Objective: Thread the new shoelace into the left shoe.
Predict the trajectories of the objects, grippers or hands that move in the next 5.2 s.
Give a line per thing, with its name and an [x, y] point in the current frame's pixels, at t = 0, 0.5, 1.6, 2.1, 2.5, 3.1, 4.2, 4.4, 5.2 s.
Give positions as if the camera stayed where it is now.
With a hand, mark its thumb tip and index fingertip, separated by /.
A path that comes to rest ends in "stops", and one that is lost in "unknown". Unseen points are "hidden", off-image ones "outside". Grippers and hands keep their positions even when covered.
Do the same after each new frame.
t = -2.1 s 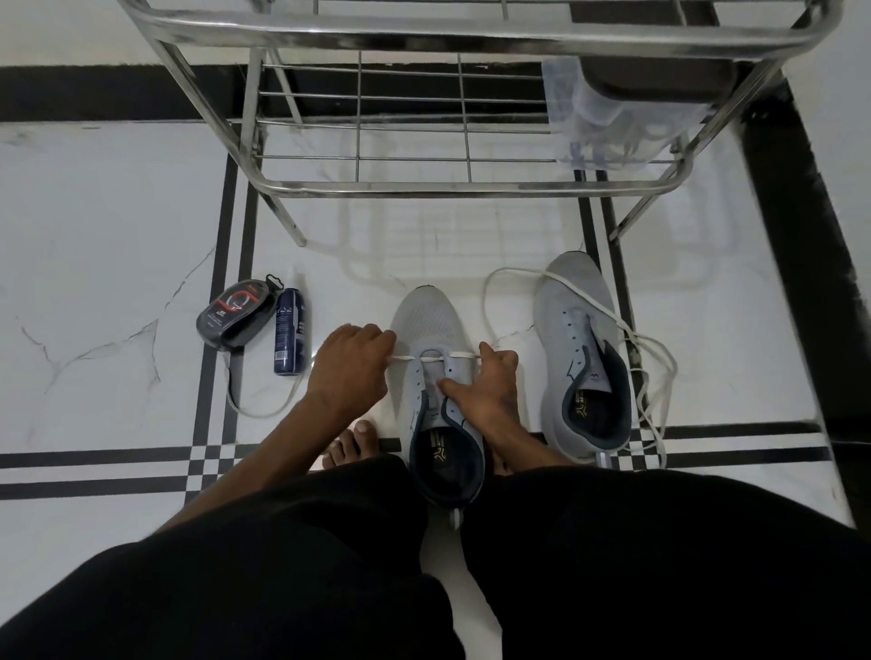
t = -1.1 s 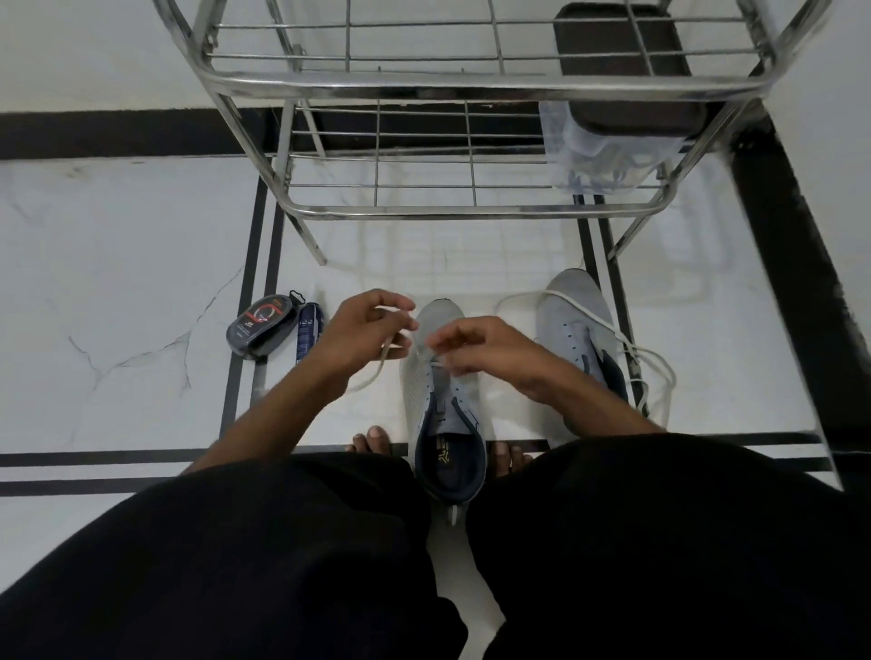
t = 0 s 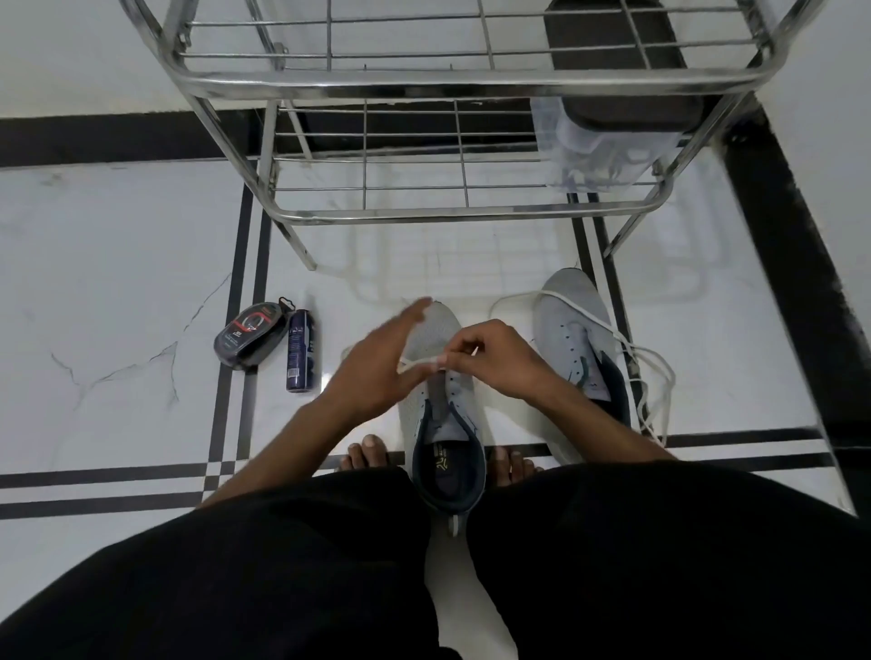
grey sneaker: [442, 406] [442, 406] [432, 394] [431, 385] stops
white shoelace: [425, 362] [427, 367] [443, 356] [444, 348] [446, 356] [456, 350] [458, 355] [461, 354] [443, 353]
left hand: [435, 366]/[430, 306] [437, 376]/[440, 351] [419, 355]/[421, 357] [432, 345]/[433, 354] [436, 347]/[441, 353] [396, 382]/[386, 387] [399, 383]/[384, 388] [401, 382]/[387, 388] [395, 377]/[381, 384]
right hand: [438, 359]/[441, 363] [442, 370]/[454, 355] [462, 373]/[453, 359] [458, 361]/[449, 347] [457, 354]/[443, 351] [560, 343]/[560, 352] [527, 354]/[526, 357] [526, 352]/[521, 311] [475, 357]/[478, 365]

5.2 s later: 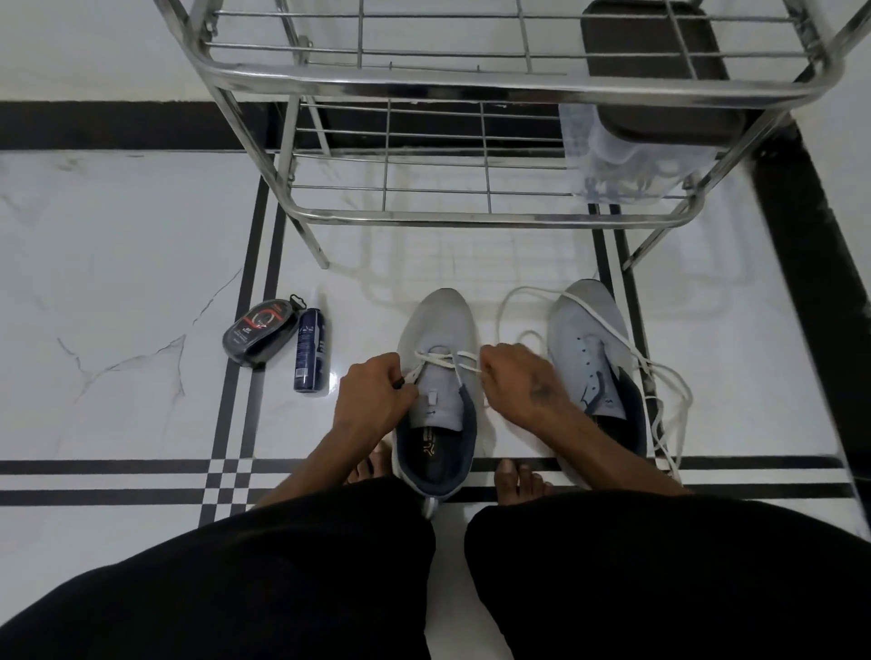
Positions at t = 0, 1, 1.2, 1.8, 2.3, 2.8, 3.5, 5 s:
white shoelace: [456, 361] [490, 310] [494, 301] [485, 326] [465, 367] [452, 355] [431, 350] [436, 352]
left hand: [406, 383]/[392, 389] [480, 356]/[459, 296] [464, 316]/[471, 329] [486, 348]/[493, 363] [433, 343]/[439, 347] [429, 361]/[427, 374] [414, 369]/[412, 353] [399, 349]/[405, 359]
right hand: [488, 366]/[491, 375] [499, 311]/[505, 324] [525, 298]/[523, 307] [496, 279]/[487, 279] [490, 336]/[490, 329] [507, 337]/[555, 282] [439, 363]/[437, 357] [446, 372]/[456, 352]

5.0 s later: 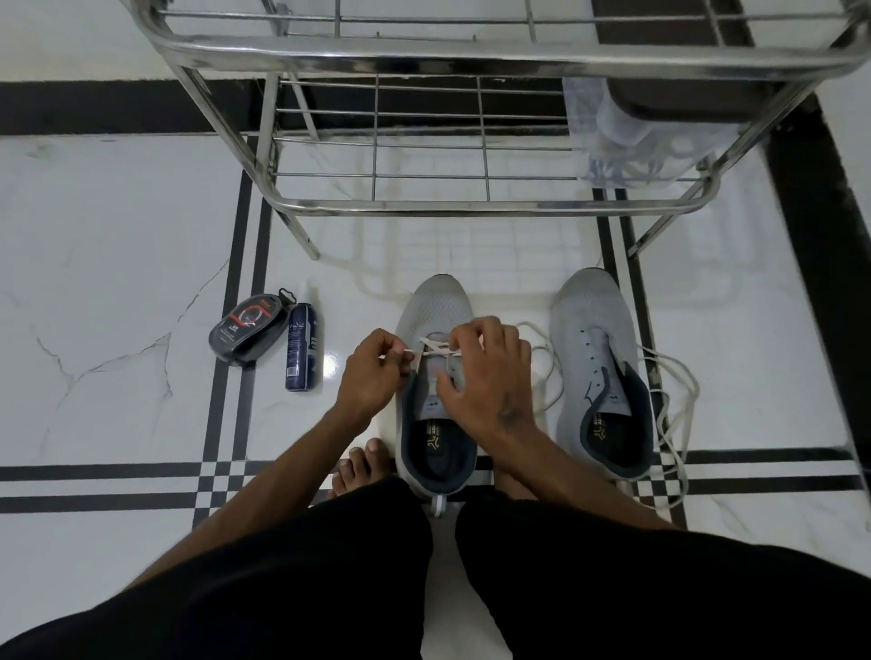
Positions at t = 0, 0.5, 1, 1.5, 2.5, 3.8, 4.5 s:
grey sneaker: [433, 385] [437, 388] [439, 389] [440, 390] [446, 401] [446, 401] [452, 393]
white shoelace: [433, 350] [435, 353] [419, 361] [427, 358] [418, 353] [447, 349] [464, 360]
left hand: [395, 346]/[401, 357] [322, 355]/[318, 329] [291, 379]/[297, 379] [350, 370]/[349, 372] [407, 322]/[401, 283] [436, 350]/[435, 351] [451, 352]/[448, 354]
right hand: [444, 371]/[454, 350] [466, 383]/[474, 384] [472, 381]/[480, 383] [473, 379]/[482, 382] [409, 387]/[399, 397] [452, 348]/[466, 344] [480, 385]/[464, 374]

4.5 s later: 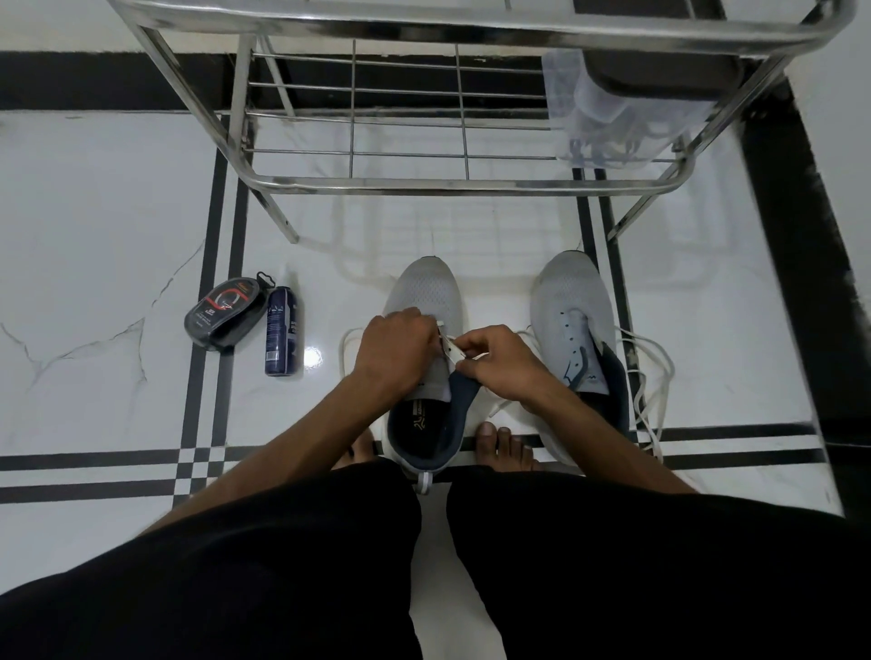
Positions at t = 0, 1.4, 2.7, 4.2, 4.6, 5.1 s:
white shoelace: [445, 342] [428, 342] [446, 354] [448, 348] [437, 338] [468, 320]
left hand: [433, 334]/[430, 337] [426, 364]/[414, 326] [395, 367]/[376, 371] [404, 358]/[382, 362] [393, 350]/[374, 356] [470, 338]/[468, 299]
right hand: [462, 367]/[445, 357] [448, 350]/[442, 350] [531, 386]/[537, 382] [483, 374]/[482, 381] [465, 361]/[467, 365] [475, 307]/[472, 325]

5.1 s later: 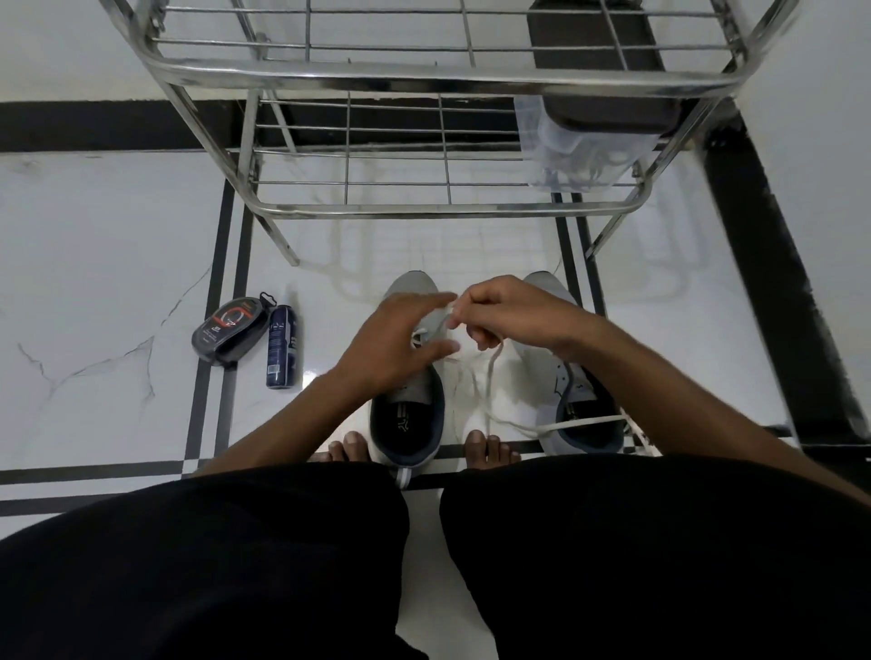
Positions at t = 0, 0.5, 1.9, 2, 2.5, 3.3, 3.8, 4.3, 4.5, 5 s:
white shoelace: [452, 327] [498, 282] [400, 337] [397, 339] [396, 344] [408, 342] stops
left hand: [455, 344]/[453, 309] [473, 330]/[469, 313] [394, 365]/[390, 344] [388, 357]/[389, 346] [387, 361]/[398, 353] [367, 352]/[368, 355] [354, 356]/[354, 341] [308, 388]/[310, 372] [401, 358]/[398, 349] [362, 366]/[354, 337]
right hand: [457, 315]/[456, 331] [482, 248]/[467, 234] [412, 337]/[401, 334] [404, 341]/[400, 345] [397, 351]/[404, 346] [436, 376]/[440, 360] [445, 376]/[451, 366] [450, 375]/[457, 367] stops

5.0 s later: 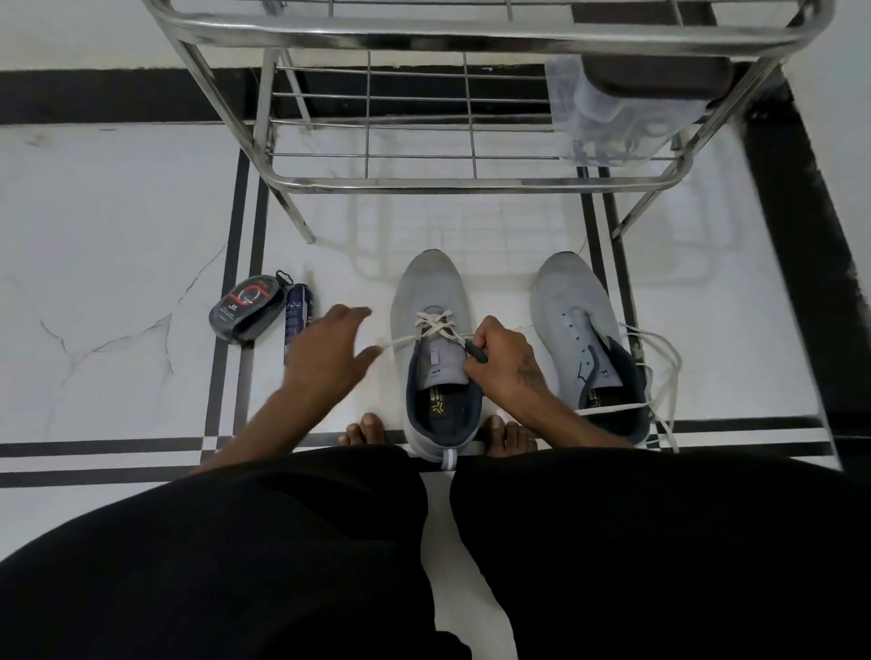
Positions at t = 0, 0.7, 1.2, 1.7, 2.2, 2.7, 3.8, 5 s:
white shoelace: [430, 328] [432, 331] [433, 325] [494, 317] [459, 309] [465, 338] [440, 319] [440, 317]
left hand: [380, 348]/[373, 317] [407, 369]/[402, 341] [398, 361]/[396, 335] [450, 337]/[449, 339] [476, 347]/[484, 359] [437, 342]/[420, 377] [411, 350]/[422, 341] [421, 348]/[424, 343]
right hand: [473, 359]/[478, 350] [478, 370]/[484, 371] [476, 351]/[482, 373] [462, 291]/[448, 300] [452, 249]/[438, 240] [513, 322]/[522, 320] [426, 339]/[430, 338] [436, 339]/[443, 338]

